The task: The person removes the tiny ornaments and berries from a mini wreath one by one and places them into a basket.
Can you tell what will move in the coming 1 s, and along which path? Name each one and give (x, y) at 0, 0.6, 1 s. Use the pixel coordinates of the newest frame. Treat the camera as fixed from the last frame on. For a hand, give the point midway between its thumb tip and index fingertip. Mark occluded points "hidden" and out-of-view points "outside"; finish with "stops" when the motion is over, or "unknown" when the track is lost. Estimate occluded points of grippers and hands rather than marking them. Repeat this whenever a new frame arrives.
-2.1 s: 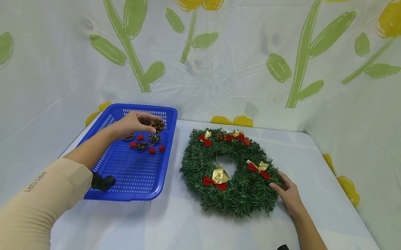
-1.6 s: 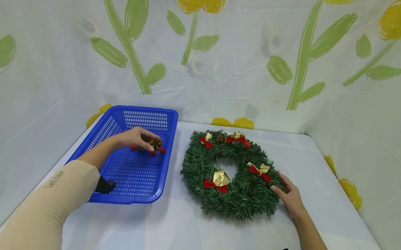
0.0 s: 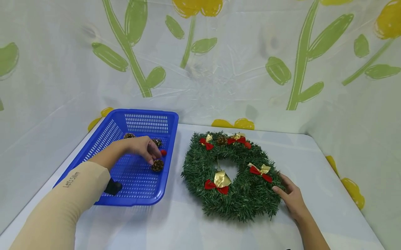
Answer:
left hand: (156, 161) (160, 141) unknown

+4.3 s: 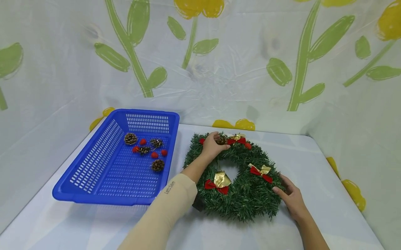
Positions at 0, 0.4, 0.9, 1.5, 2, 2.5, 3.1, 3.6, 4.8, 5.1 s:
brown pine cone: (220, 139) (221, 141) (220, 141) (220, 140) (223, 138) (226, 134) (216, 127) (205, 125) (174, 128) (162, 129)
left hand: (223, 138) (224, 141) (223, 141) (224, 139) (226, 138) (229, 133) (218, 127) (205, 124) (174, 129) (163, 129)

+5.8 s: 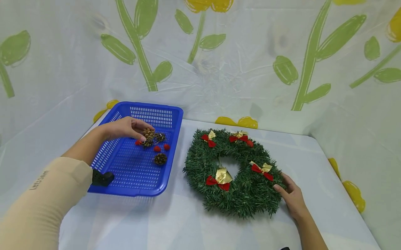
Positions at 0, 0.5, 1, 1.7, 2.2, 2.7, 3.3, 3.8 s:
brown pine cone: (148, 134) (143, 138) (142, 145) (145, 152) (145, 154) (145, 154) (145, 154) hidden
left hand: (148, 135) (143, 138) (141, 147) (143, 153) (145, 146) (149, 134) (161, 118) unknown

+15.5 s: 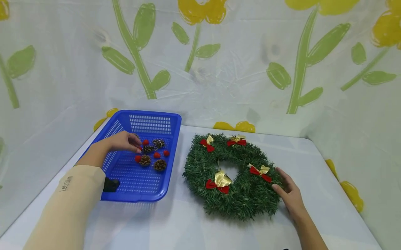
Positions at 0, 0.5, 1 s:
left hand: (139, 150) (148, 140) unknown
right hand: (275, 176) (272, 168) unknown

